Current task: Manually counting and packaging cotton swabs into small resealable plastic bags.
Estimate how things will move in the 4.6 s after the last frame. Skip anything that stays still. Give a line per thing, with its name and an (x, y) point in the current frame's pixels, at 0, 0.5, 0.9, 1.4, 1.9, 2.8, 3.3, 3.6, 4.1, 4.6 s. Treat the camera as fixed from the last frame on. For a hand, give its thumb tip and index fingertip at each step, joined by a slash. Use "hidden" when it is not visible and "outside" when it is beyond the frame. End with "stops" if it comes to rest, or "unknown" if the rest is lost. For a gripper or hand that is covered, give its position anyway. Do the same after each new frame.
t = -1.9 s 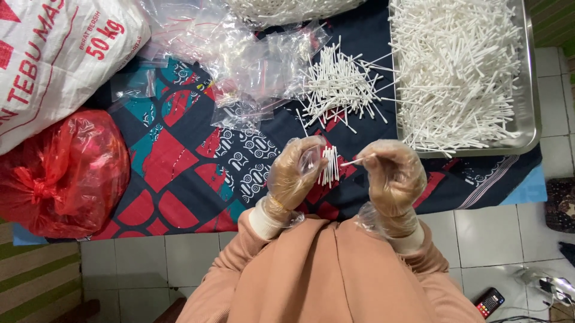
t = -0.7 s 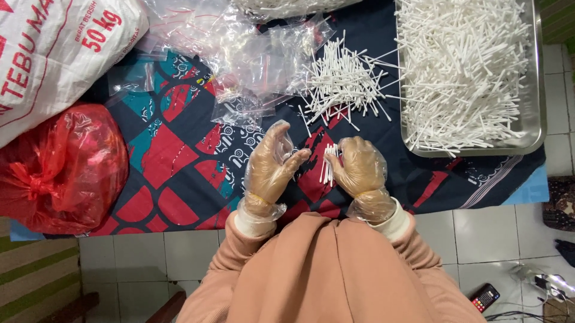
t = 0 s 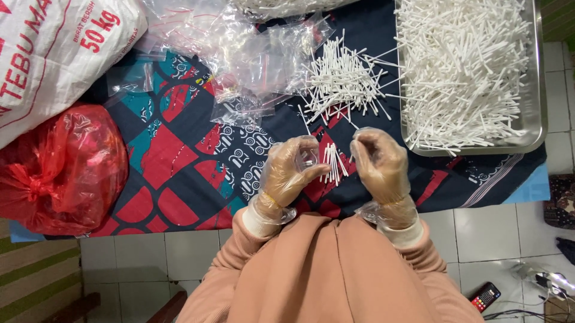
small clear resealable bag: (307, 158) (315, 162) (297, 155) (295, 153) (316, 159) (294, 152) (295, 152) (320, 159) (321, 162) (292, 154)
white cotton swab: hidden hidden hidden hidden hidden hidden (343, 148) (361, 158) hidden hidden
left hand: (336, 169)/(316, 148) (330, 172)/(331, 153) (322, 160)/(304, 150) (324, 158)/(302, 150) (343, 175)/(321, 153) (327, 165)/(303, 142) (328, 163)/(303, 143) (345, 176)/(326, 152) (341, 177)/(333, 152) (322, 165)/(299, 144)
right hand: (355, 141)/(356, 140) (324, 156)/(328, 153) (350, 141)/(348, 142) (334, 152)/(342, 152) (370, 132)/(375, 129) (338, 155)/(344, 148) (340, 151)/(344, 151) (360, 140)/(362, 131) (325, 165)/(329, 161) (333, 162)/(343, 150)

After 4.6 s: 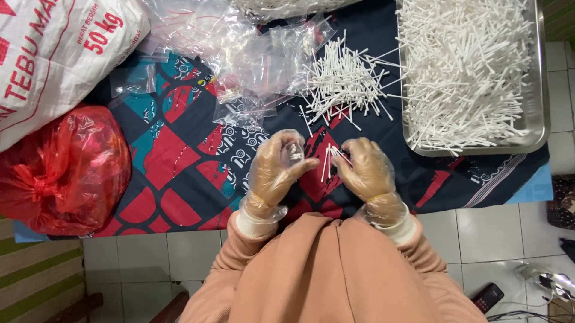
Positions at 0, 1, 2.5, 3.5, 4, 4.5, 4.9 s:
small clear resealable bag: (294, 153) (327, 165) (317, 159) (299, 153) (303, 154) (313, 157) (320, 160)
white cotton swab: (342, 157) (353, 164) hidden hidden hidden hidden hidden
left hand: (324, 164)/(301, 144) (354, 182)/(337, 153) (345, 174)/(326, 149) (329, 165)/(307, 143) (333, 165)/(311, 146) (339, 169)/(320, 147) (344, 174)/(326, 146)
right hand: (335, 162)/(345, 150) (363, 159)/(377, 161) (356, 143)/(352, 142) (335, 160)/(346, 148) (344, 155)/(351, 157) (352, 153)/(350, 144) (375, 139)/(375, 126)

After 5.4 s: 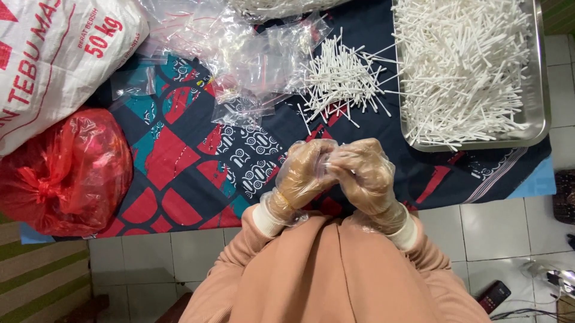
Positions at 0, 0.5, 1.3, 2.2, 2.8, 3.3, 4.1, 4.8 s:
small clear resealable bag: (323, 163) (295, 154) (326, 166) (295, 156) (321, 167) (302, 162) (303, 159) (320, 166)
white cotton swab: (347, 153) (344, 149) (335, 165) hidden hidden hidden hidden hidden
white cotton swab: (335, 155) (335, 155) hidden (332, 153) (349, 165) hidden hidden hidden
white cotton swab: (324, 159) (324, 159) (324, 159) (324, 159) (324, 159) (324, 159) (335, 148) (322, 169)
left hand: (342, 178)/(336, 151) (324, 165)/(304, 142) (343, 172)/(340, 143) (324, 165)/(303, 145) (349, 181)/(332, 158) (329, 173)/(309, 152) (329, 165)/(310, 148) (339, 178)/(331, 154)
right hand: (324, 165)/(329, 160) (341, 152)/(349, 144) (338, 163)/(349, 160) (334, 155)/(340, 155) (347, 159)/(363, 159) (340, 146)/(340, 143) (339, 154)/(337, 144) (325, 163)/(327, 161)

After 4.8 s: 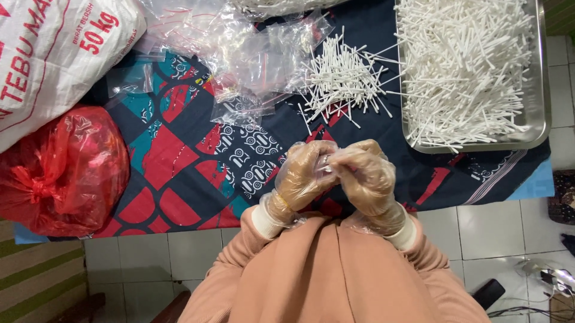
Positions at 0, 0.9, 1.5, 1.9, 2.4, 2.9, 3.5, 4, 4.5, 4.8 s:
small clear resealable bag: (323, 164) (306, 157) (321, 166) (314, 159) (330, 155) (339, 151) (340, 155) (337, 157) (338, 157) (332, 155)
white cotton swab: hidden (326, 156) (324, 170) hidden hidden hidden hidden hidden hidden hidden
left hand: (343, 177)/(335, 152) (333, 165)/(313, 147) (341, 176)/(333, 152) (337, 167)/(325, 146) (344, 171)/(339, 143) (338, 159)/(338, 154) (347, 172)/(342, 160) (330, 166)/(339, 155) (338, 165)/(338, 148) (343, 162)/(342, 147)
right hand: (328, 161)/(331, 160) (332, 164)/(331, 157) (324, 165)/(331, 161) (338, 152)/(339, 133) (330, 162)/(333, 159) (335, 160)/(345, 161) (341, 155)/(347, 152) (341, 159)/(345, 156) (337, 157)/(343, 161) (337, 153)/(339, 151)

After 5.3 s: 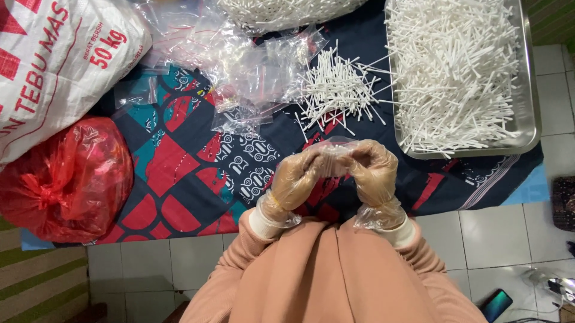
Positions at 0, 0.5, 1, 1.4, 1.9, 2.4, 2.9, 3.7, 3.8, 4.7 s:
small clear resealable bag: (332, 160) (334, 166) (330, 172) (331, 169) (331, 175) (337, 173) (332, 172) (335, 171) (340, 171) (340, 169)
left hand: (324, 159)/(331, 156) (329, 167)/(336, 162) (335, 170)/(334, 160) (333, 165)/(333, 157) (330, 167)/(331, 160) (330, 172)/(332, 163) (329, 166)/(331, 161) (332, 168)/(332, 165) (336, 175)/(334, 167) (342, 182)/(341, 163)
right hand: (337, 158)/(350, 154) (338, 158)/(341, 156) (333, 161)/(334, 157) (331, 163)/(332, 158) (331, 165)/(331, 161) (337, 165)/(339, 159) (338, 159)/(333, 155) (347, 155)/(348, 158) (348, 154)/(352, 158) (351, 153)/(358, 156)

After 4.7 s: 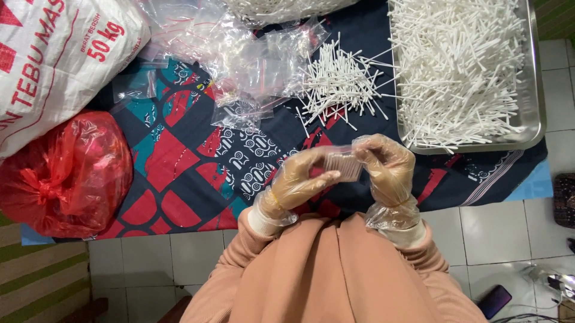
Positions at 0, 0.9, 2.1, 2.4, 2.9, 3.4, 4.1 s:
small clear resealable bag: (341, 164) (334, 160) (341, 161) (342, 161) (332, 165) (336, 163) (323, 153)
left hand: (344, 177)/(343, 158) (326, 150)/(328, 146) (343, 163)/(344, 160) (348, 162)/(353, 154) (322, 152)/(328, 167) (335, 155)/(336, 139) (326, 157)/(324, 151)
right hand: (353, 148)/(360, 151) (351, 144)/(351, 151) (340, 160)/(335, 162) (337, 154)/(337, 164) (336, 154)/(338, 158) (348, 150)/(356, 150) (325, 165)/(330, 159)

